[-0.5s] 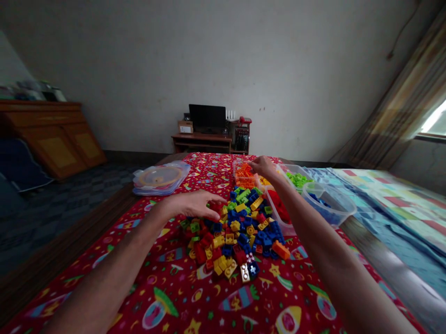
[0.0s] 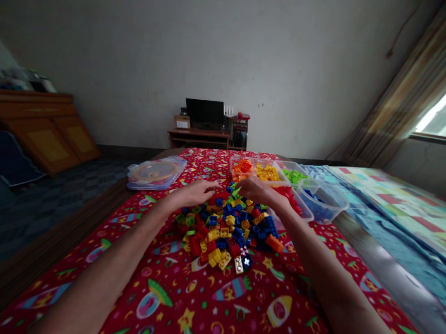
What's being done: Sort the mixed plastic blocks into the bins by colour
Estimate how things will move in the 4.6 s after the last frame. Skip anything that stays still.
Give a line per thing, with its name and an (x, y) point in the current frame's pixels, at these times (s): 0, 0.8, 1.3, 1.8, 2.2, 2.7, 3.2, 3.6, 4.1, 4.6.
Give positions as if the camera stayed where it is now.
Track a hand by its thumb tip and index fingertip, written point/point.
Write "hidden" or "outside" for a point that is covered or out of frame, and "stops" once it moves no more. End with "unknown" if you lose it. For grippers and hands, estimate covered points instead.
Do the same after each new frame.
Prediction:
handful of red blocks: hidden (222, 183) (221, 179) (283, 185) hidden hidden hidden hidden hidden hidden
handful of red blocks: hidden hidden hidden hidden hidden (221, 189) (226, 190) (227, 191) (233, 191) hidden
left hand: (215, 194)/(223, 191) (227, 191)/(228, 184) (229, 181)/(222, 178) (220, 189)/(222, 184) (217, 203)/(226, 198) (220, 193)/(223, 186) (227, 188)/(229, 182) (230, 189)/(231, 184) (234, 189)/(235, 182) (234, 187)/(234, 183)
right hand: (241, 194)/(236, 194) (221, 194)/(227, 193) (224, 189)/(223, 188) (282, 184)/(279, 186) (268, 188)/(265, 190) (250, 208)/(241, 207) (243, 199)/(233, 189) (244, 197)/(232, 184) (239, 195)/(229, 193) (280, 183)/(273, 179)

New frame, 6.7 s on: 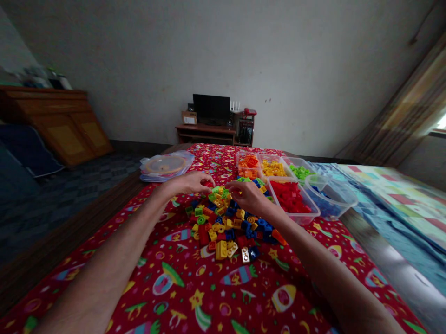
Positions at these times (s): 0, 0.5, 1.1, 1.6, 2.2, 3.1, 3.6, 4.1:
handful of red blocks: (207, 184) (233, 182) (270, 175) hidden hidden hidden hidden hidden
handful of yellow blocks: hidden hidden hidden hidden hidden (223, 194) (224, 184) (235, 183)
left hand: (211, 193)/(213, 191) (236, 178)/(230, 183) (240, 178)/(239, 173) (239, 172)/(244, 174) (226, 193)/(229, 188) (223, 197)/(225, 197) (227, 189)/(225, 189) (242, 192)/(235, 195)
right hand: (235, 193)/(224, 189) (241, 187)/(240, 188) (267, 173)/(263, 174) (261, 183)/(263, 185) (237, 196)/(234, 194) (245, 198)/(240, 200) (243, 183)/(239, 179) (230, 187)/(232, 184)

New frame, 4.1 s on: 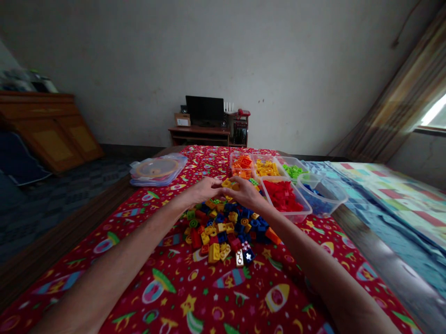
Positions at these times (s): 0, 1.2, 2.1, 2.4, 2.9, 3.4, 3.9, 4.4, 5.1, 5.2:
pile of mixed blocks: (229, 224) (229, 224) (229, 212) (231, 216) (229, 223) stops
handful of yellow blocks: (227, 185) (260, 160) hidden hidden hidden hidden hidden hidden hidden hidden
handful of yellow blocks: hidden hidden hidden hidden hidden (248, 183) (247, 204) (253, 187) (244, 200) (247, 195)
left hand: (234, 193)/(228, 196) (221, 184)/(220, 184) (200, 185)/(201, 184) (195, 200)/(199, 194) (223, 201)/(227, 195) (226, 191)/(224, 192) (229, 190)/(227, 195) (240, 193)/(238, 196) (236, 201)/(237, 198) (236, 203)/(238, 199)
right hand: (221, 189)/(225, 186) (251, 166)/(254, 164) (206, 261)/(194, 242) (218, 232)/(208, 226) (243, 191)/(237, 187) (246, 184)/(244, 189) (248, 211)/(245, 209) (247, 193)/(246, 196) (245, 206)/(240, 206) (247, 200)/(240, 198)

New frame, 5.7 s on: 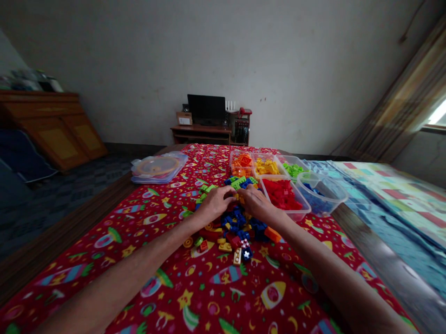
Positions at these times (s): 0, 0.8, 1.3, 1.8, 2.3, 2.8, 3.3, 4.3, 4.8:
handful of yellow blocks: (241, 198) (250, 190) (275, 153) hidden hidden hidden hidden hidden hidden
handful of green blocks: hidden hidden hidden hidden hidden (212, 190) (219, 190) (227, 184) (277, 164)
left hand: (234, 198)/(236, 196) (224, 183)/(229, 184) (220, 181)/(226, 182) (220, 184)/(226, 187) (215, 181)/(222, 183) (208, 193)/(210, 187) (213, 193)/(217, 190) (224, 181)/(225, 175) (215, 180)/(218, 181)
right hand: (244, 200)/(238, 198) (240, 192)/(247, 196) (263, 155)/(269, 163) (263, 156)/(266, 157) (264, 145)/(266, 151) (248, 157)/(244, 158) (227, 192)/(220, 186) (222, 190)/(218, 180) (276, 166)/(273, 168)

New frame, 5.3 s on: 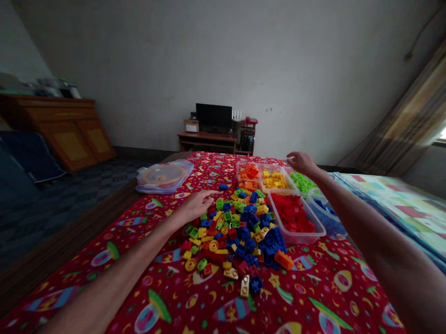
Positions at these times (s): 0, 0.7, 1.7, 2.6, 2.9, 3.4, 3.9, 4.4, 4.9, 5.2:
handful of green blocks: hidden (238, 199) (238, 199) (300, 169) hidden hidden hidden hidden hidden hidden
green block: hidden (208, 196) (213, 196) (219, 202) (219, 202) (240, 197) (297, 176) hidden hidden hidden
handful of blue blocks: (223, 187) (223, 187) (223, 187) (223, 187) (223, 187) (223, 187) (223, 187) (223, 187) (221, 191) (245, 199)
left hand: (215, 200)/(220, 195) (212, 200)/(214, 198) (226, 197)/(226, 194) (230, 202)/(231, 197) (231, 202)/(230, 189) (238, 196)/(234, 181) (209, 202)/(212, 199) (220, 198)/(220, 187) (225, 193)/(228, 190) (247, 201)/(250, 196)

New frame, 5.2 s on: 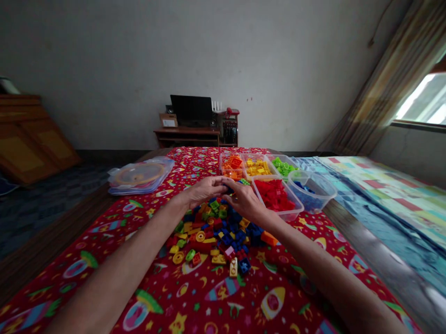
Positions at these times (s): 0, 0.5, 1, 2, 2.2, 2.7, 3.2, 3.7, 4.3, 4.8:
handful of blue blocks: (227, 187) (231, 187) (304, 166) hidden hidden hidden hidden hidden hidden hidden
handful of blue blocks: hidden hidden hidden (212, 193) (213, 195) (232, 194) (235, 197) (234, 198) (311, 163) hidden
left hand: (230, 189)/(233, 184) (238, 188)/(238, 184) (231, 203)/(238, 199) (217, 198)/(218, 195) (217, 201)/(217, 197) (231, 179)/(241, 186) (237, 179)/(251, 185) (237, 178)/(249, 184) (232, 178)/(232, 171) (279, 310)/(293, 299)
right hand: (227, 197)/(217, 185) (235, 196)/(226, 186) (298, 169)/(296, 164) (255, 203)/(243, 205) (251, 204)/(241, 206) (240, 195)/(231, 187) (232, 201)/(227, 188) (231, 201)/(226, 197) (305, 168)/(306, 163) (299, 164)/(293, 162)

